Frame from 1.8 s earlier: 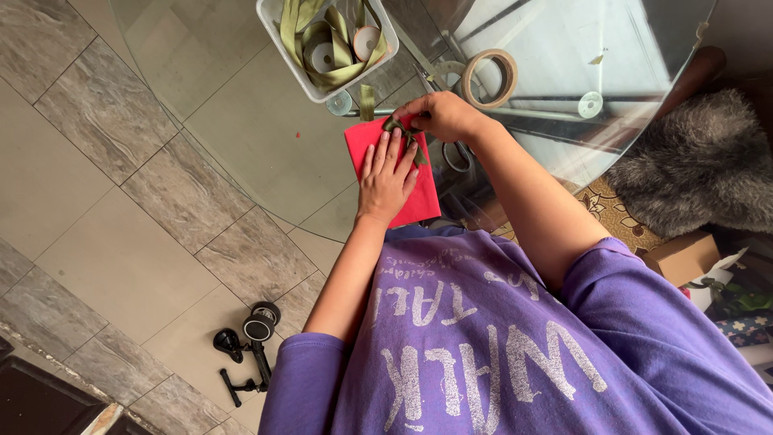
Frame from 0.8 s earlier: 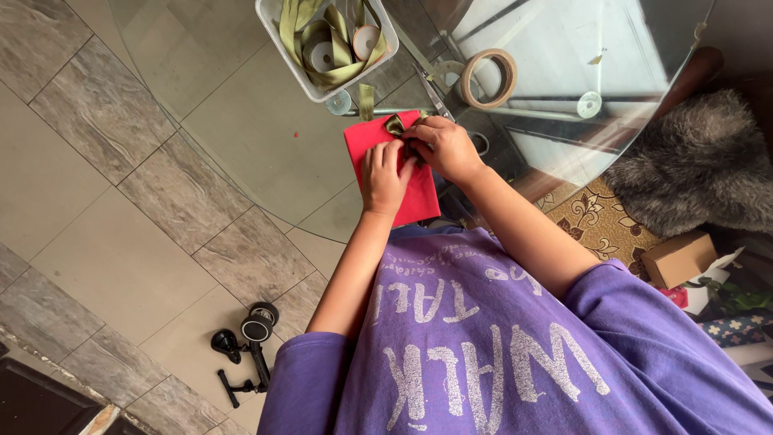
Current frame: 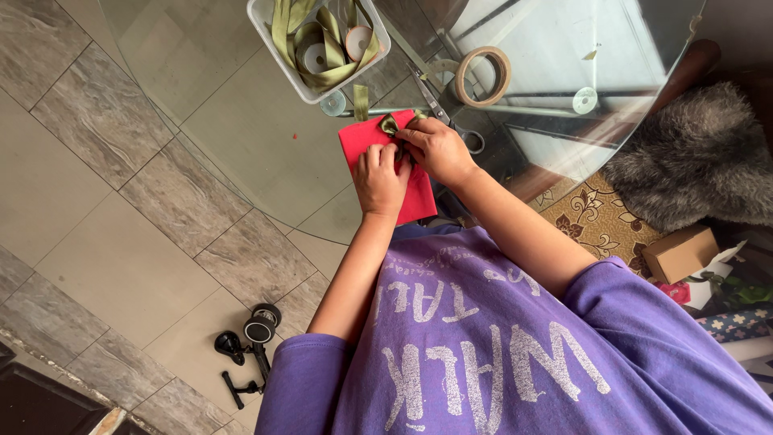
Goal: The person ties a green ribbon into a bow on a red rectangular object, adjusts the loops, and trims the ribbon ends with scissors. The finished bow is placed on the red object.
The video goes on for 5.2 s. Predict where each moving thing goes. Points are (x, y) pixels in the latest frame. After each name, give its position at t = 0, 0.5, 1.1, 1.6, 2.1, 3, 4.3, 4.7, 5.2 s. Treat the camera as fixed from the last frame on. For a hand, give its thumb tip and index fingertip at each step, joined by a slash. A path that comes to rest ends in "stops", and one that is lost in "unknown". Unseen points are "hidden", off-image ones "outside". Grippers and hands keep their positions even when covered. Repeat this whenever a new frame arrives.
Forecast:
green ribbon bow: (399, 130) (396, 131) (397, 127) (398, 128) (400, 129) (398, 131) (391, 114) (387, 106) (392, 100)
red rectangular wrapped gift: (388, 168) (386, 169) (386, 167) (387, 167) (386, 165) (389, 170) (381, 157) (378, 148) (381, 142)
left hand: (405, 158)/(394, 150) (404, 151)/(378, 143) (389, 151)/(389, 136) (390, 154)/(396, 143) (398, 179)/(400, 153) (395, 151)/(384, 123) (380, 129)/(388, 112) (382, 133)/(381, 109) (385, 140)/(385, 103)
right hand: (409, 148)/(398, 132) (408, 150)/(397, 134) (406, 145)/(397, 130) (406, 144)/(396, 128) (409, 148)/(400, 134) (402, 150)/(403, 135) (397, 143)/(393, 123) (396, 143)/(389, 110) (390, 145)/(393, 106)

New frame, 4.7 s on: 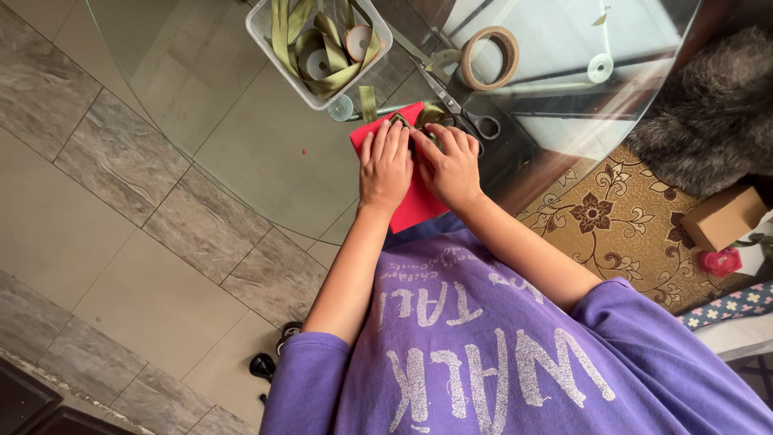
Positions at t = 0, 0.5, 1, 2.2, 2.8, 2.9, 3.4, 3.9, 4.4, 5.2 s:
green ribbon bow: (409, 126) (413, 120) (415, 122) (411, 120) (412, 122) (413, 120) (421, 113) (426, 111) (422, 109) (417, 129)
left hand: (406, 152)/(403, 129) (410, 158)/(406, 123) (404, 156)/(402, 123) (405, 165)/(406, 140) (408, 161)/(403, 130) (409, 162)/(405, 127) (415, 157)/(411, 122) (414, 156)/(410, 121) (414, 159)/(407, 126) (394, 161)/(383, 132)
right hand: (422, 161)/(412, 131) (416, 164)/(415, 126) (426, 162)/(416, 126) (417, 135)/(410, 122) (422, 142)/(414, 127) (426, 137)/(415, 122) (437, 149)/(422, 115) (439, 151)/(422, 119) (429, 121)/(426, 104) (464, 106)/(464, 97)

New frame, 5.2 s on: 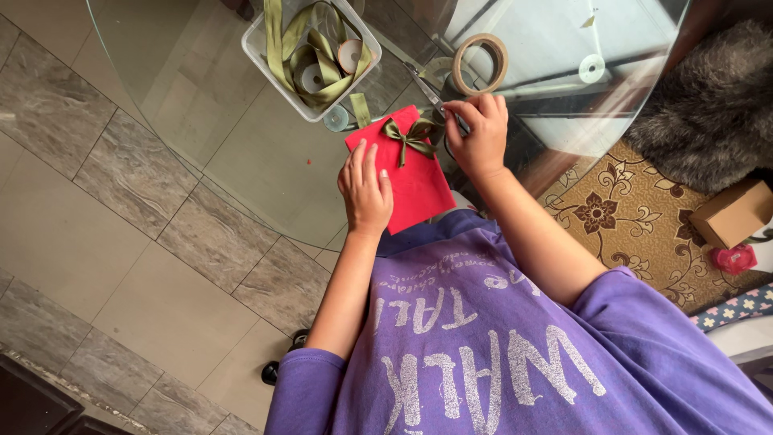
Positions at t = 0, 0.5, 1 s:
left hand: (384, 171)/(372, 144) (397, 161)/(399, 130) (381, 192)/(388, 176)
right hand: (447, 115)/(445, 107) (449, 118)/(447, 109) (467, 144)/(470, 123)

